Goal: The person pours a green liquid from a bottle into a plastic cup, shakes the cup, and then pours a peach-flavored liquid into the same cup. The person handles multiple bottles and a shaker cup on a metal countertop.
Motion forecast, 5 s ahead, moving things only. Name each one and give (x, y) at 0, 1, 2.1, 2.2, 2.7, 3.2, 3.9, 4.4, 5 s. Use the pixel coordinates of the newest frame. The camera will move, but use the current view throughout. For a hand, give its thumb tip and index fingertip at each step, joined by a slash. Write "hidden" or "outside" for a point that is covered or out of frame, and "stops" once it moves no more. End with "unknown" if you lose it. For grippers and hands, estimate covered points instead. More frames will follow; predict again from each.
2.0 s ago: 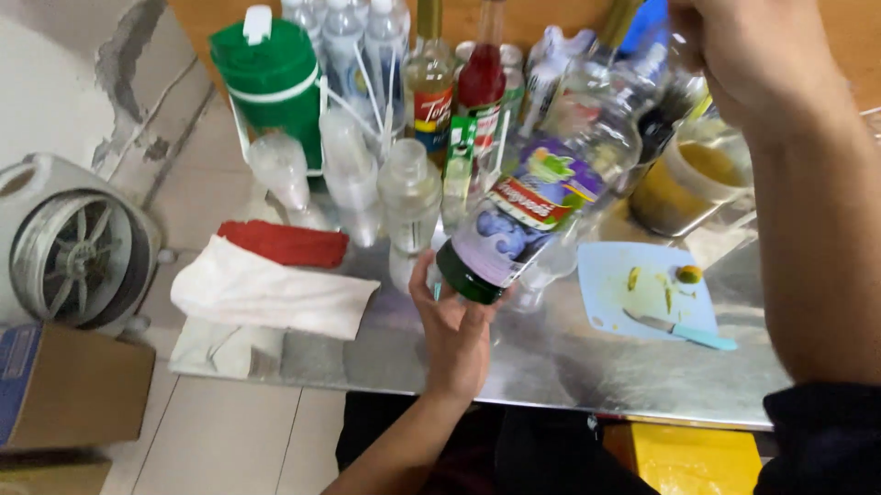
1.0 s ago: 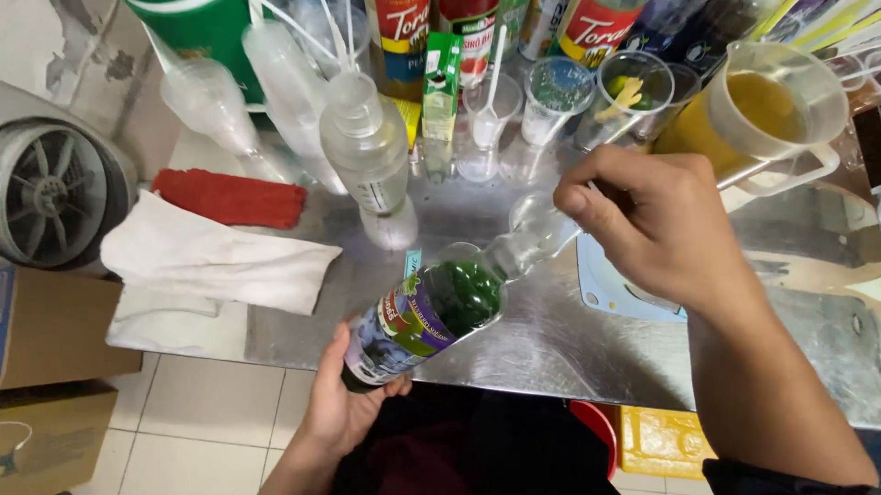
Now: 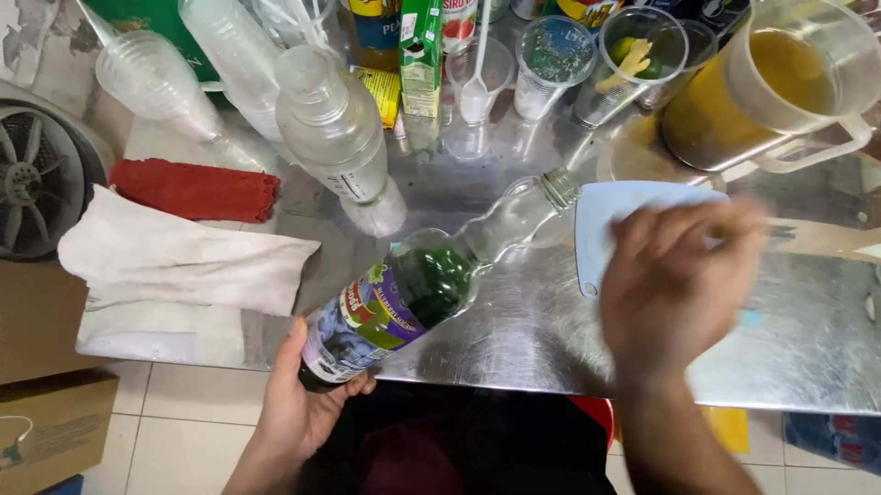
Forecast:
green syrup bottle with purple blueberry label: (420, 285) (379, 288) (381, 288) (381, 288) (381, 289) (397, 277) (487, 265) (480, 274) (476, 231)
dark screw cap of the green syrup bottle: hidden hidden hidden hidden hidden hidden (768, 132) (761, 60) outside
left hand: (299, 321)/(352, 330) (267, 319)/(285, 302) (267, 319)/(277, 300) (266, 320)/(276, 299) (269, 320)/(279, 300) (281, 317)/(317, 300) (375, 283)/(440, 291) (363, 292)/(427, 285) (410, 331)/(393, 260)
right hand: (652, 246)/(703, 232) (440, 308)/(447, 253) (443, 307)/(439, 279) (443, 308)/(440, 278) (444, 309)/(442, 275) (464, 304)/(467, 256) (741, 151)/(751, 125) (644, 177)/(672, 139) (714, 16)/outside

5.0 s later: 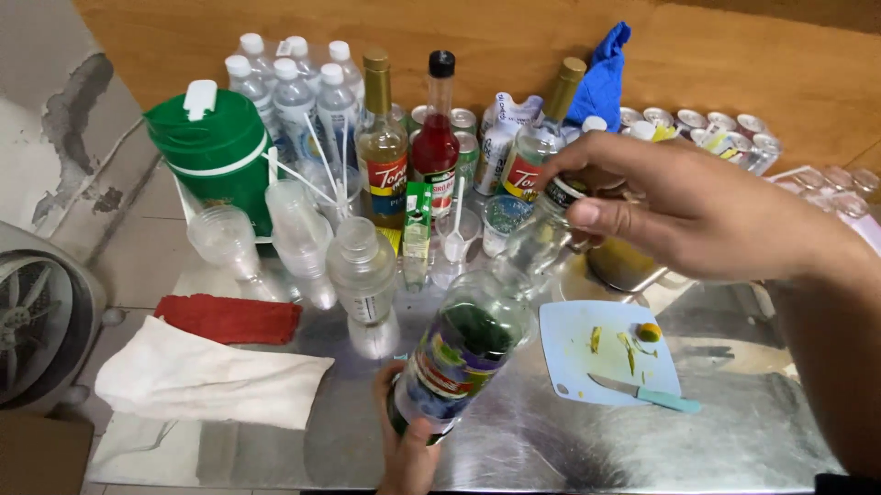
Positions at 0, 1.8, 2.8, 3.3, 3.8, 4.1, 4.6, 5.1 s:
green syrup bottle with purple blueberry label: (475, 327) (493, 127) (488, 184) stops
dark screw cap of the green syrup bottle: (566, 191) (527, 2) (502, 76) (502, 76) (502, 76) (502, 76) hidden hidden
Torani peach syrup bottle: (383, 162) (383, 162) (379, 157) (371, 70) (422, 254) (450, 356) (421, 426) (406, 443)
gold screw cap of the peach bottle: (376, 62) (376, 62) (365, 52) hidden hidden hidden (506, 289) hidden
left hand: (425, 419)/(404, 366) (352, 429)/(316, 414) (347, 433)/(321, 414) (341, 429)/(307, 406) (441, 445)/(370, 342) (424, 473)/(403, 388) outside/(387, 456) outside/(353, 469)
right hand: (573, 214)/(541, 185) (499, 25)/(502, 14) (355, 76)/(384, 68) outside unknown

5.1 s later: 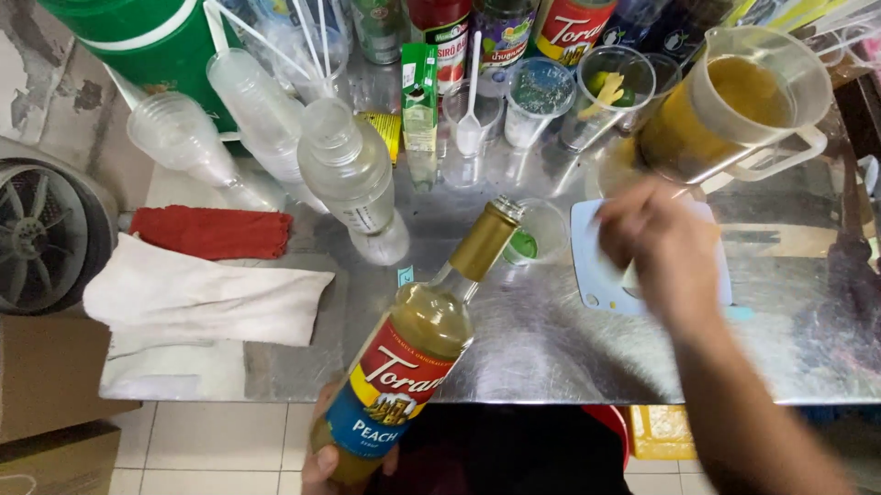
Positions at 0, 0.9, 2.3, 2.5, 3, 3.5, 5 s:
Torani peach syrup bottle: (413, 351) (388, 350) (387, 348) (387, 347) (388, 347) (388, 347) (397, 346)
left hand: (336, 443)/(356, 381) (312, 415)/(314, 367) (311, 417)/(309, 365) (310, 415)/(308, 365) (312, 412)/(308, 364) (312, 412)/(308, 362) (324, 415)/(325, 360)
right hand: (616, 231)/(597, 224) (467, 328)/(447, 287) (474, 323)/(448, 302) (476, 322)/(449, 304) (477, 322)/(453, 308) (478, 322)/(452, 300) (485, 319)/(457, 282)

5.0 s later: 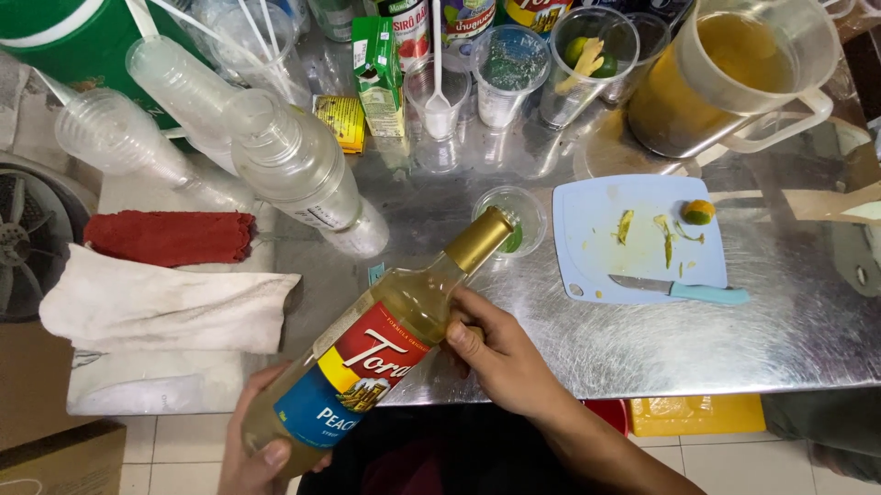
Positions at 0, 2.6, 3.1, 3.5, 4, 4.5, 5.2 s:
Torani peach syrup bottle: (374, 349) hidden hidden hidden outside stops
clear plastic cocktail shaker: (295, 165) (295, 165) (295, 165) (295, 165) (295, 165) (295, 167) (362, 189)
small clear shaker cap: (257, 120) (257, 120) (257, 120) (257, 120) (257, 120) (409, 157) (639, 212)
left hand: (290, 434)/(299, 369) (284, 354)/(218, 335) (303, 352)/(254, 334) (297, 351)/(248, 337) (289, 343)/(245, 313) (356, 200)/(256, 128) (407, 252)/(345, 114)

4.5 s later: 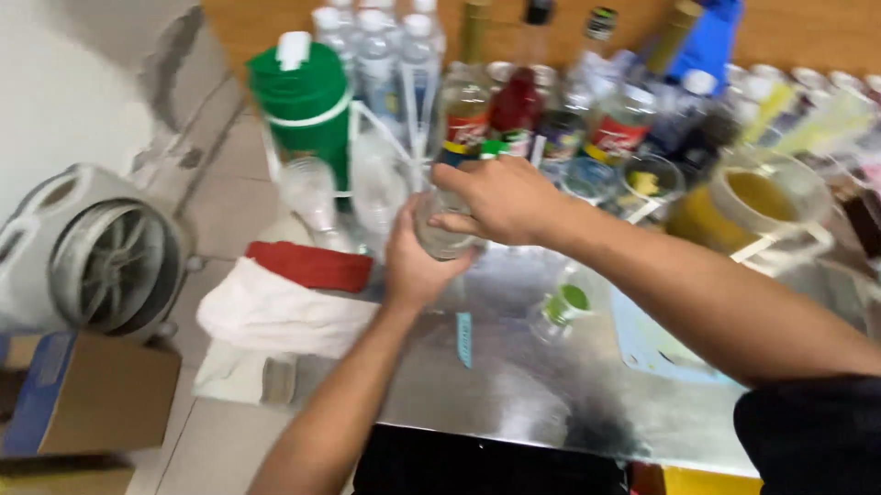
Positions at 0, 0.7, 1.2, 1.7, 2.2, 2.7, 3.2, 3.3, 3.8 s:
clear plastic cocktail shaker: (443, 224) (509, 239) (541, 258) (574, 272) (587, 264) (613, 261) (628, 257) (617, 244) (587, 223)
small clear shaker cap: (543, 225) (703, 279) (664, 322) (633, 356) (608, 383) stops
left hand: (477, 255)/(421, 196) (537, 283)/(512, 190) (579, 296)/(520, 207) (597, 298)/(539, 197) (592, 333)/(595, 132) (618, 310)/(623, 237) (599, 323)/(642, 274) (583, 306)/(623, 243) (565, 287)/(592, 215)
right hand: (438, 221)/(444, 188) (701, 293)/(725, 276) (626, 352)/(664, 281) (546, 308)/(592, 221) (563, 278)/(611, 194) (604, 218)/(667, 150) (647, 248)/(649, 177) (652, 239)/(642, 170) (605, 236)/(597, 151)

